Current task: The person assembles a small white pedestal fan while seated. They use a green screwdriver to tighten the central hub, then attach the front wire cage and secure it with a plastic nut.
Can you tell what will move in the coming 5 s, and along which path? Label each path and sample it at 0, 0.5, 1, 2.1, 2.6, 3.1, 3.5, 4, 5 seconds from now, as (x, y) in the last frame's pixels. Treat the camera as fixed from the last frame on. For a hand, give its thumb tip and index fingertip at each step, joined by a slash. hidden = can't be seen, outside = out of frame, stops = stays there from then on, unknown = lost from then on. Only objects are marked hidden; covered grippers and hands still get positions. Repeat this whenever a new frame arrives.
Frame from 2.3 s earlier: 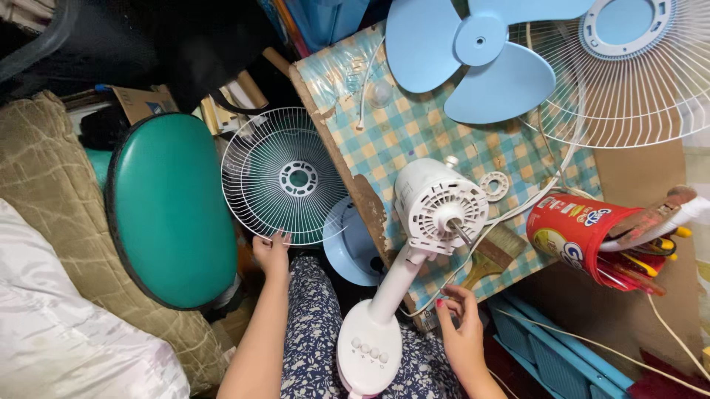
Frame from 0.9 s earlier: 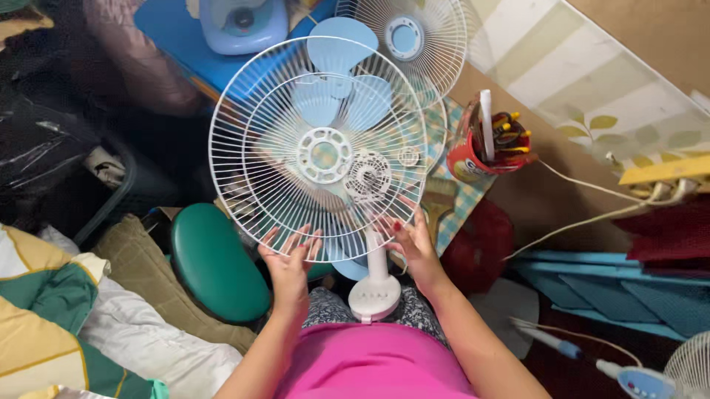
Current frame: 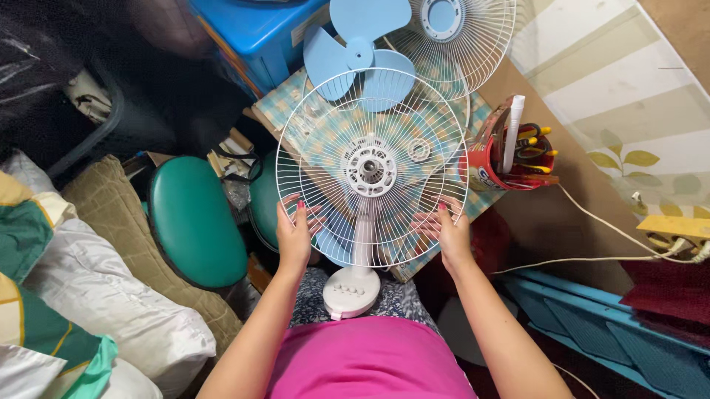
white plastic ring nut: (419, 150) (419, 150) (419, 150) (419, 150) (418, 154) (445, 187) (428, 191) (380, 166) (375, 166)
left hand: (301, 204)/(299, 195) (297, 202)/(297, 197) (301, 203)/(302, 198) (304, 204)/(290, 197) (290, 212)/(274, 207) (290, 216)/(271, 206) (356, 222)/(355, 203) (368, 216)/(369, 190) (382, 223)/(379, 192)
right hand: (441, 204)/(435, 197) (429, 202)/(425, 196) (427, 204)/(421, 201) (456, 185)/(450, 188) (413, 166)/(417, 141) (439, 196)/(450, 172) (425, 207)/(441, 175) (374, 180)/(384, 146) (375, 187)/(392, 160)

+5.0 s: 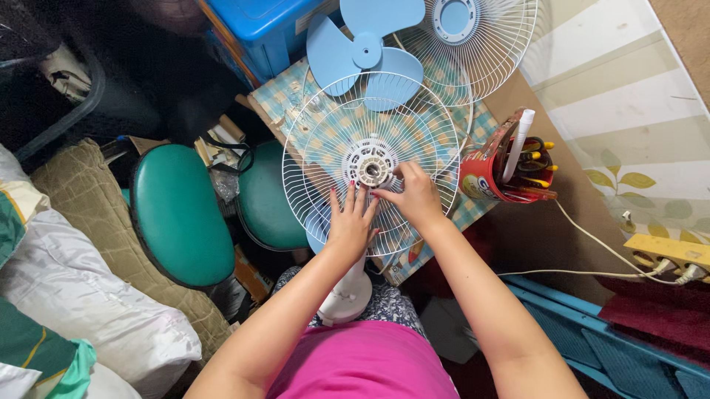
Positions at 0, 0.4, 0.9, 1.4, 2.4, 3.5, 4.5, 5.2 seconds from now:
white wire rear fan grille: (371, 166) (370, 167) (371, 166) (370, 168) (369, 169) (371, 169) (376, 163) (379, 131)
white plastic ring nut: (374, 171) (372, 170) (375, 170) (372, 171) (369, 173) (371, 173) (375, 169) (380, 140)
left hand: (378, 231)/(376, 197) (378, 232)/(376, 197) (378, 229)/(373, 196) (378, 230)/(373, 198) (377, 241)/(373, 201) (376, 251)/(380, 205) (379, 246)/(380, 203) (391, 223)/(388, 185)
right hand: (373, 195)/(392, 166) (378, 195)/(392, 169) (376, 195)/(389, 161) (374, 193)/(389, 157) (363, 191)/(367, 152) (371, 194)/(361, 160) (362, 182)/(380, 153) (371, 157)/(382, 123)

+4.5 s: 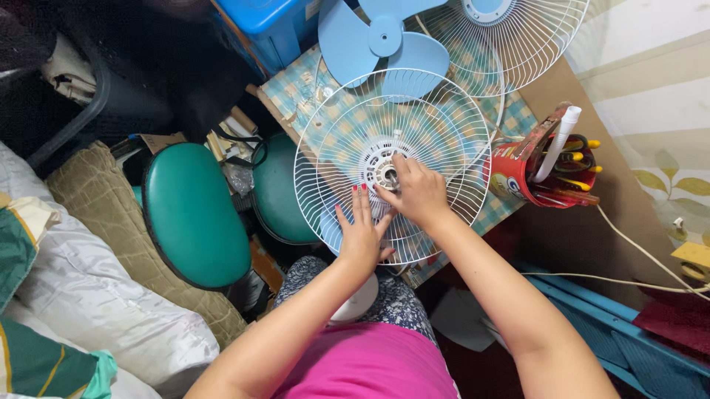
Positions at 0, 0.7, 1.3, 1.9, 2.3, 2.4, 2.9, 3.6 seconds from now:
white wire rear fan grille: (390, 170) (394, 133) (398, 124) (407, 132) (428, 151) stops
white plastic ring nut: (389, 174) (395, 143) (402, 138) (402, 138) (402, 138) (402, 138) hidden hidden
light blue three-blade fan propeller: (385, 37) (385, 37) (384, 36) outside outside (516, 71) (421, 162) (416, 153)
left hand: (393, 251)/(395, 207) (406, 228)/(403, 188) (404, 224)/(403, 183) (404, 221)/(403, 182) (388, 197)/(378, 172) (345, 179)/(335, 156) (344, 170)/(318, 134) (365, 173)/(352, 140)
right hand: (376, 188)/(395, 157) (385, 162)/(397, 124) (433, 54)/(444, 44) outside (647, 50)/(637, 50) (592, 119)/(581, 114) (483, 192)/(479, 191) (464, 181)/(463, 180)

